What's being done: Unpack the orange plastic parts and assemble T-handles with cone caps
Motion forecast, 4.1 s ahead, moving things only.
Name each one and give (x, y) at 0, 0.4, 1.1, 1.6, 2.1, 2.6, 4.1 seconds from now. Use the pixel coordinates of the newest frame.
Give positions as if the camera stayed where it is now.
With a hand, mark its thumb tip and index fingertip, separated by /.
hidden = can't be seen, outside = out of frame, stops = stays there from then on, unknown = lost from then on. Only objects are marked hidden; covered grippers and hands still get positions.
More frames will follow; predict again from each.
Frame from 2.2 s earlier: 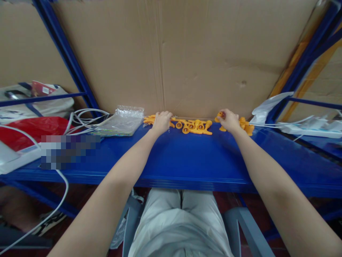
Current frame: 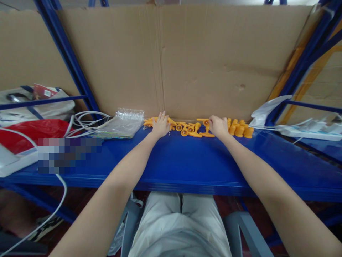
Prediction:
orange cone cap: (207, 123) (196, 124) (195, 126) (196, 126) (194, 126) (193, 127) (192, 129)
orange T-handle: (202, 120) (190, 125) (188, 125) (189, 126) (189, 126) (188, 127) (183, 124)
left hand: (169, 123)/(169, 116) (182, 127)/(187, 121) (179, 127)/(182, 128) (180, 128)/(183, 130) (184, 129)/(185, 132) (188, 129)/(184, 132) (186, 131)/(184, 133)
right hand: (211, 120)/(208, 122) (196, 120)/(191, 122) (191, 125)/(190, 123) (192, 128)/(189, 125) (191, 129)/(189, 127) (193, 125)/(190, 126) (192, 129)/(188, 127)

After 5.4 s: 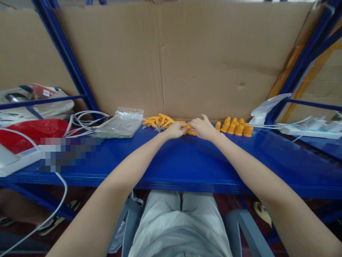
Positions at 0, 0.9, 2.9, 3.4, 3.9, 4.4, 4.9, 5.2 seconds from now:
orange T-handle: (184, 124) (187, 125) (168, 113) (166, 116) stops
left hand: (187, 129)/(185, 133) (188, 128)/(185, 132) (171, 121)/(171, 116) (170, 124)/(170, 120) (171, 126)/(169, 120) (171, 126)/(169, 119) (170, 126)/(170, 120) (168, 125)/(169, 126)
right hand: (191, 129)/(188, 126) (194, 126)/(189, 125) (226, 126)/(227, 124) (224, 125)/(219, 121) (219, 120)/(216, 119) (224, 126)/(219, 124) (217, 121)/(213, 119) (199, 125)/(196, 124)

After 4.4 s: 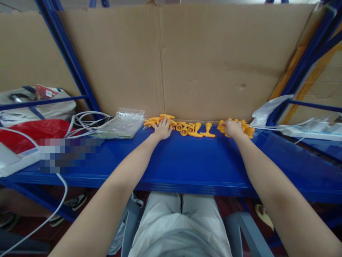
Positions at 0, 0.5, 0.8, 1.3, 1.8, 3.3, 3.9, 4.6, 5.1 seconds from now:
orange cone cap: (178, 128) (178, 128) (178, 128) (178, 128) (178, 128) (178, 128) (180, 124) (194, 124) (196, 123)
left hand: (172, 127)/(170, 120) (171, 127)/(171, 121) (168, 126)/(169, 127) (169, 129)/(169, 125) (169, 128)/(169, 123) (176, 131)/(180, 127) (176, 127)/(181, 124) (189, 128)/(194, 125) (190, 126)/(193, 119)
right hand: (225, 127)/(220, 125) (218, 123)/(214, 120) (200, 127)/(197, 125) (193, 134)/(191, 128) (194, 135)/(194, 134) (193, 136)/(187, 132) (193, 134)/(188, 131) (191, 127)/(188, 121) (190, 126)/(191, 121)

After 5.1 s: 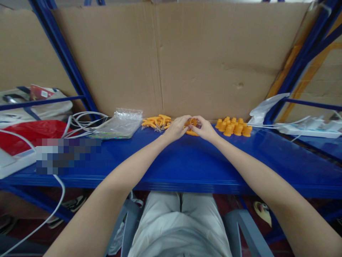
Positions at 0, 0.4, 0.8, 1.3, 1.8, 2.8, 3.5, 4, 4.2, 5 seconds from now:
left hand: (188, 125)/(191, 118) (186, 124)/(188, 123) (181, 123)/(184, 123) (181, 123)/(184, 122) (182, 123)/(184, 124) (184, 126)/(184, 127) (186, 127)/(186, 129) (186, 127)/(186, 129) (185, 128)/(185, 130) (177, 124)/(178, 124)
right hand: (188, 125)/(189, 120) (196, 124)/(193, 117) (194, 120)/(192, 117) (193, 120)/(192, 117) (194, 121)/(193, 117) (191, 126)/(187, 122) (192, 128)/(188, 125) (193, 127)/(189, 124) (193, 128)/(189, 125) (223, 120)/(219, 116)

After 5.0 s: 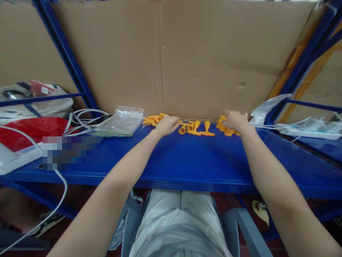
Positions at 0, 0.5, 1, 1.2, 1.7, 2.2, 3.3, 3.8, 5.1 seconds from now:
orange T-handle: hidden hidden (172, 116) (174, 114) (164, 114) stops
orange T-handle with cone cap: (183, 128) (183, 128) (183, 128) (183, 128) (183, 128) (183, 128) (183, 128) (183, 128) (191, 114)
left hand: (178, 123)/(179, 123) (178, 123)/(178, 124) (175, 121)/(179, 121) (173, 119)/(176, 118) (171, 123)/(169, 118) (169, 124)/(167, 118) (177, 129)/(179, 129) (176, 130)/(179, 123) (187, 121)/(188, 122)
right hand: (224, 120)/(220, 115) (235, 128)/(234, 125) unknown

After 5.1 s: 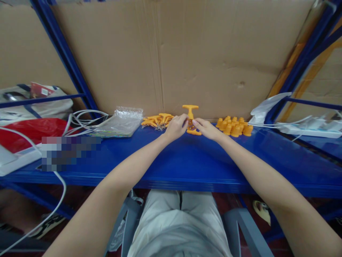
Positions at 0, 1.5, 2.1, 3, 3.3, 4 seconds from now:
orange T-handle with cone cap: (190, 114) (192, 122) (193, 124) stops
left hand: (187, 121)/(188, 121) (186, 124)/(184, 126) (187, 126)/(184, 129) (189, 129)/(187, 131) stops
right hand: (190, 120)/(187, 125) (194, 123)/(191, 119) (195, 127)/(192, 122) (193, 130)/(191, 127) (193, 129)/(191, 127) (194, 127)/(190, 126)

